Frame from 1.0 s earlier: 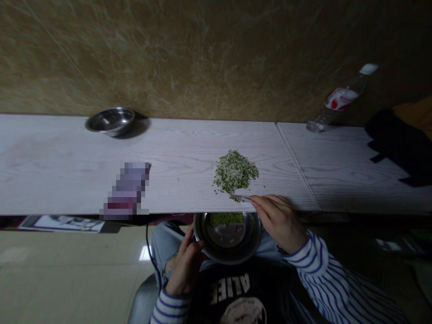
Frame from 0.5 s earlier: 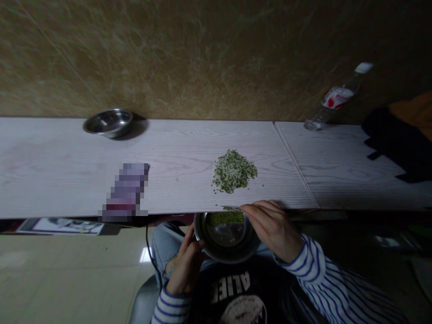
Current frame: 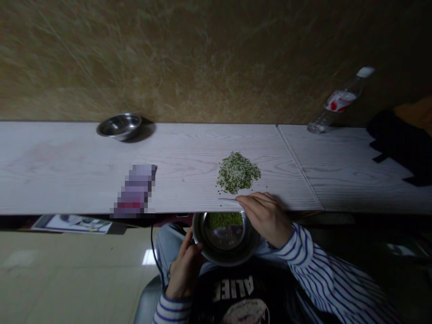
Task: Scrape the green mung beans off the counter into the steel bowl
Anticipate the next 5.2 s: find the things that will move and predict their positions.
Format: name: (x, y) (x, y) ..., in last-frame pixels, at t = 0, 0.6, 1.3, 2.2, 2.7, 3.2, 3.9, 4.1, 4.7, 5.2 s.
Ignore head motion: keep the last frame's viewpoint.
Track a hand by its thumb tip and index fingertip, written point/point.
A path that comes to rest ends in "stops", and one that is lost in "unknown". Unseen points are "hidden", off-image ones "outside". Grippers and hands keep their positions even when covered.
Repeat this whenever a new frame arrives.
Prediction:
steel bowl with mung beans: (226, 235) (240, 236) (245, 239) (249, 242) (244, 239) (231, 239) (230, 234) stops
clear plastic scraper: (229, 199) (283, 188) (281, 192) (258, 215) (266, 184) (232, 192) (238, 178) (244, 173) (244, 182) (246, 187)
left hand: (200, 241)/(197, 222) (214, 239)/(212, 219) (218, 240)/(216, 219) (223, 241)/(223, 219) (216, 237)/(214, 217) (203, 241)/(203, 223) (203, 236)/(204, 218) (205, 234)/(205, 216) (207, 233)/(206, 215) (207, 236)/(204, 218)
right hand: (243, 205)/(236, 202) (295, 193)/(288, 188) (297, 195)/(288, 191) (277, 221)/(265, 217) (279, 183)/(271, 182) (242, 194)/(235, 191) (247, 179)/(241, 174) (254, 175)/(249, 170) (254, 185)/(249, 182) (258, 192)/(252, 187)

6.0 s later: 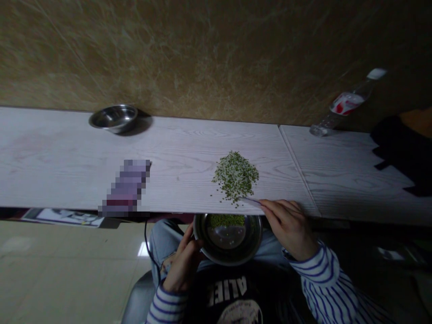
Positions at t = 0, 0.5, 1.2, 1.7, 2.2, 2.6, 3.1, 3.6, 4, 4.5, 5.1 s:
clear plastic scraper: (252, 202) (256, 201) (255, 206) (250, 210) (252, 205) (250, 204) (247, 204) (244, 208) (240, 212) (237, 210) (242, 195)
right hand: (267, 208)/(258, 203) (270, 209)/(262, 202) (270, 212)/(263, 207) (266, 217)/(258, 212) (266, 211)/(260, 205) (263, 210)/(256, 204) (261, 210)/(253, 205) (260, 214)/(252, 209) (256, 219)/(248, 214) (251, 216)/(243, 211) (255, 199)/(250, 194)

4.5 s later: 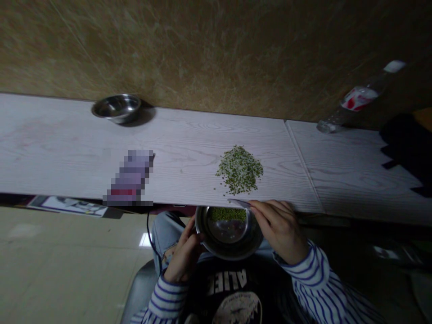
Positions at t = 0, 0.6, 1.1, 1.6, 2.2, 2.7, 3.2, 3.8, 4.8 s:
steel bowl with mung beans: (229, 230) (228, 229) (228, 229) (228, 230) (228, 229) (224, 230) (222, 229) (221, 229) (217, 228)
clear plastic scraper: (240, 203) (246, 189) (240, 190) (238, 191) (242, 198) (231, 196) (236, 189) (232, 191) (235, 188)
left hand: (203, 233)/(201, 212) (202, 233)/(199, 211) (202, 233)/(199, 210) (202, 233)/(198, 210) (203, 232)/(200, 211) (199, 232)/(197, 211) (197, 232)/(195, 211) (195, 232)/(193, 211) (190, 233)/(188, 210)
right hand: (255, 210)/(247, 205) (259, 194)/(254, 188) (251, 195)/(245, 190) (250, 195)/(244, 190) (256, 202)/(249, 196) (244, 202)/(237, 198) (248, 195)/(243, 190) (245, 196)/(239, 191) (244, 192)/(241, 186)

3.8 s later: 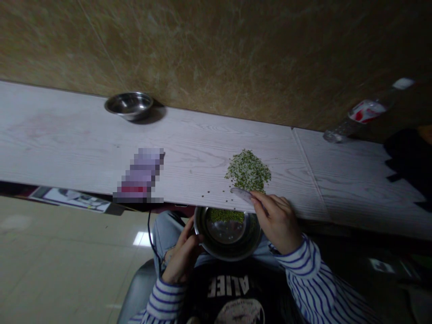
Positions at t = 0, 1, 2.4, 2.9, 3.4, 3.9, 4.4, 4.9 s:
steel bowl with mung beans: (228, 231) (224, 230) (202, 227) (214, 240) (231, 245) (228, 241) (233, 236) (238, 236)
clear plastic scraper: (242, 194) (245, 191) (202, 191) (210, 203) (259, 198) (284, 194) (284, 191) (284, 189)
left hand: (203, 233)/(200, 212) (198, 234)/(195, 211) (178, 239)/(176, 216) (188, 249)/(186, 225) (206, 251)/(202, 228) (206, 244)/(199, 226) (213, 240)/(207, 222) (218, 237)/(215, 219)
right hand: (255, 200)/(249, 194) (255, 196)/(251, 190) (212, 191)/(207, 188) (223, 202)/(217, 199) (271, 201)/(266, 194) (294, 199)/(291, 191) (292, 196)/(290, 189) (292, 194)/(290, 188)

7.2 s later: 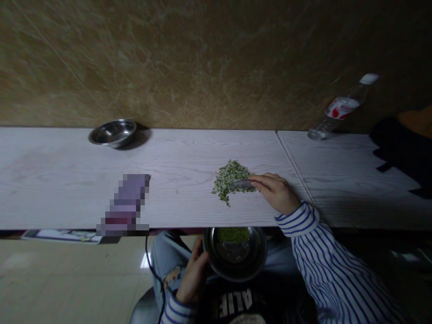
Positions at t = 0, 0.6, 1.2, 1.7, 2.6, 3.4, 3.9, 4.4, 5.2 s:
clear plastic scraper: (242, 184) (250, 181) (261, 194) (259, 202) (265, 208) (265, 207) (260, 207) (259, 212) (259, 206)
left hand: (213, 248)/(209, 233) (214, 249)/(210, 234) (216, 252)/(212, 234) stops
right hand: (253, 181)/(246, 180) (263, 183)/(255, 180) (271, 196)/(263, 193) (274, 205)/(267, 202) (279, 213)/(272, 208) (281, 213)/(272, 208) (276, 213)/(268, 209) (275, 218)/(266, 213) (274, 212)/(266, 207)

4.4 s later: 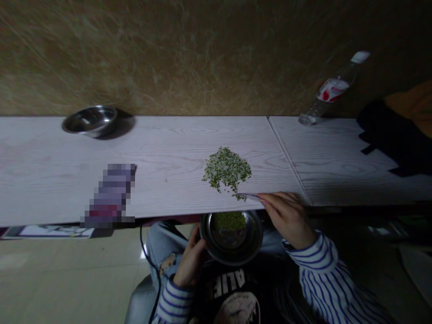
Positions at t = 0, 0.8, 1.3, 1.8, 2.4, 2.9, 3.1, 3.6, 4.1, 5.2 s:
clear plastic scraper: (249, 196) (250, 190) (245, 188) (245, 191) (245, 194) (246, 198) (241, 203) (242, 189) (235, 188) (232, 194)
left hand: (212, 238)/(208, 221) (209, 239)/(205, 223) (207, 240)/(203, 222) (208, 241)/(203, 222) (209, 240)/(204, 220) (210, 239)/(205, 218) (208, 240)/(204, 218) (205, 242)/(201, 220) stops
right hand: (265, 201)/(256, 197) (264, 194)/(256, 191) (258, 192)/(251, 187) (259, 194)/(252, 190) (260, 198)/(253, 193) (259, 206)/(252, 197) (254, 210)/(246, 201) (254, 194)/(246, 186) (248, 191)/(241, 185) (244, 195)/(238, 192)

